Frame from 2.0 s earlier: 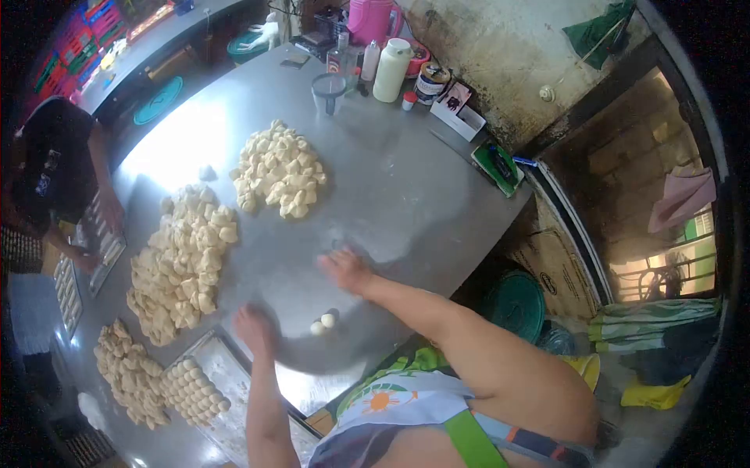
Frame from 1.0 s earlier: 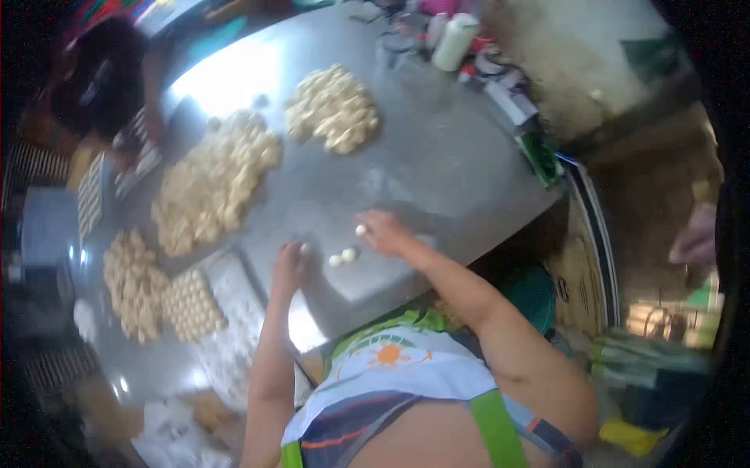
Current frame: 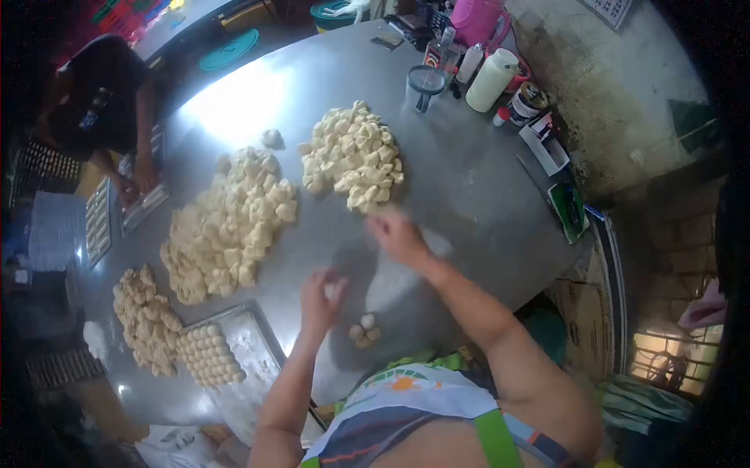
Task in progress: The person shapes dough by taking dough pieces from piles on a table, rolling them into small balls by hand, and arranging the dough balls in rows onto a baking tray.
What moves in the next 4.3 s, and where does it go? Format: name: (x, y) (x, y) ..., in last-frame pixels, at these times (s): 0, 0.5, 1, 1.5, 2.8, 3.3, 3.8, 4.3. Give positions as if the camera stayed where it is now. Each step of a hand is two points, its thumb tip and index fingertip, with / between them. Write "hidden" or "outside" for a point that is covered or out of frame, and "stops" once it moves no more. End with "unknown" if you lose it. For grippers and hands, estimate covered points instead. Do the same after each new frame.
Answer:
small dough ball: hidden (358, 182) hidden hidden hidden (350, 323) stops
small dough ball: hidden (394, 185) hidden hidden hidden (360, 320) stops
left hand: (349, 286)/(337, 269) (361, 198)/(360, 180) (317, 334)/(315, 334) (324, 337)/(321, 329) (311, 288)/(307, 283) (351, 326)/(341, 318) (322, 192)/(302, 189) (306, 265)/(303, 254)
right hand: (371, 231)/(373, 224) (396, 184)/(401, 177) (440, 326)/(442, 317) (416, 323)/(416, 318) (380, 271)/(382, 267) (365, 323)/(359, 315) (346, 246)/(344, 232) (358, 278)/(356, 262)

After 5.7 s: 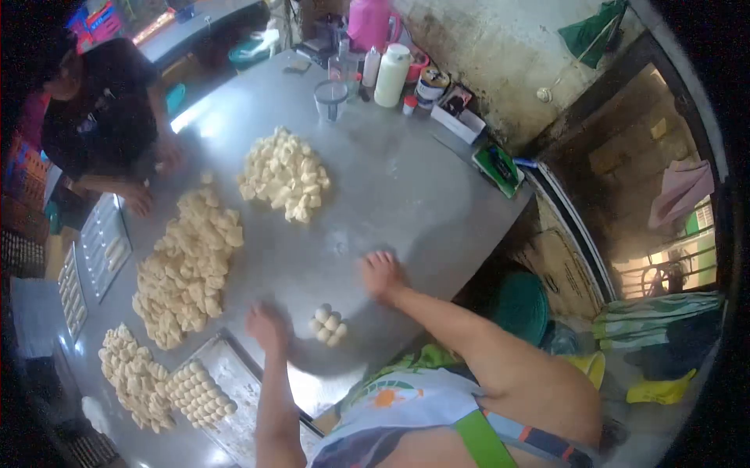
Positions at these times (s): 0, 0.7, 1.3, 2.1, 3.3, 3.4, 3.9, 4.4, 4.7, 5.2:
small dough ball: hidden hidden hidden hidden (344, 261) (360, 274) hidden hidden hidden hidden
left hand: (272, 316)/(265, 311) (288, 324)/(280, 318) (296, 338)/(294, 337) (261, 294)/(259, 292) (304, 197)/(302, 190) (294, 198)/(291, 188) (276, 327)/(270, 320) (269, 323)/(264, 316) (299, 340)/(295, 333) (291, 333)/(287, 327)
right hand: (366, 272)/(365, 265) (341, 295)/(341, 287) (354, 308)/(350, 301) (311, 262)/(309, 258) (341, 264)/(342, 256) (358, 276)/(360, 268) (358, 279)/(357, 272) (361, 279)/(357, 268) (353, 304)/(348, 299) (348, 297)/(343, 292)

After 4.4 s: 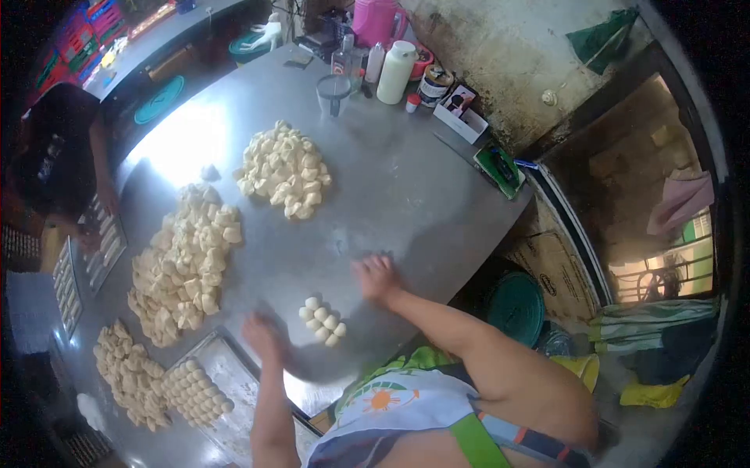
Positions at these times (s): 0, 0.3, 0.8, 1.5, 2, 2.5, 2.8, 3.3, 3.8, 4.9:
small dough ball: hidden hidden hidden (283, 300) (291, 302) (299, 304) stops
small dough ball: hidden hidden hidden (314, 278) (306, 293) stops
small dough ball: hidden hidden hidden hidden (309, 199) (386, 264) hidden hidden hidden hidden
left hand: (267, 321)/(261, 314) (297, 338)/(293, 332) (289, 332)/(285, 325) (289, 305)/(283, 301) (292, 204)/(274, 204) (270, 326)/(260, 322) (282, 336)/(271, 328) (275, 331)/(269, 326) (267, 322)/(263, 316) (270, 308)/(267, 305)
right hand: (361, 277)/(357, 267) (352, 303)/(347, 297) (347, 296)/(343, 290) (317, 288)/(312, 277) (306, 215)/(308, 202) (389, 270)/(389, 266) (368, 281)/(369, 274) (364, 280)/(366, 277) (356, 278)/(354, 270) (340, 278)/(334, 267)

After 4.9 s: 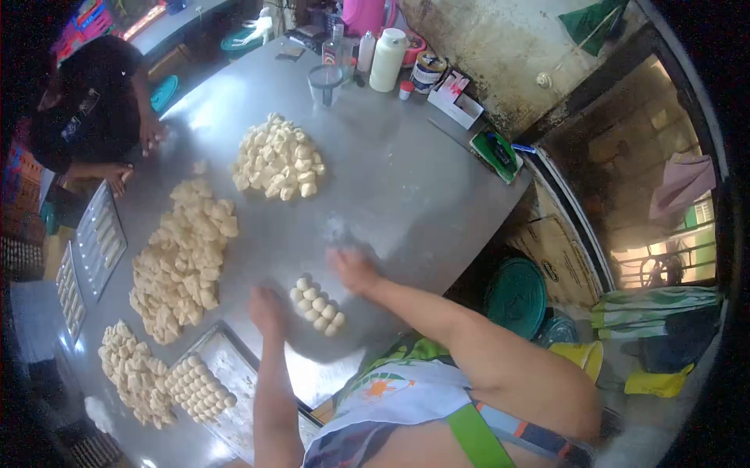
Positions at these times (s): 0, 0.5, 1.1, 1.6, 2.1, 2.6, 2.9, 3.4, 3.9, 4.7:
left hand: (268, 300)/(266, 297) (262, 291)/(257, 287) (289, 292)/(285, 281) (300, 315)/(299, 291) (299, 316)/(287, 301) (235, 389)/(208, 393) (246, 392)/(220, 394) (229, 350)/(211, 347) (247, 192)/(242, 180) (290, 334)/(280, 331)
right hand: (337, 268)/(331, 257) (324, 258)/(323, 251) (290, 282)/(286, 266) (323, 318)/(315, 292) (322, 311)/(300, 287) (221, 363)/(195, 364) (219, 359)/(192, 350) (325, 286)/(312, 270) (307, 249)/(302, 237) (364, 290)/(365, 282)

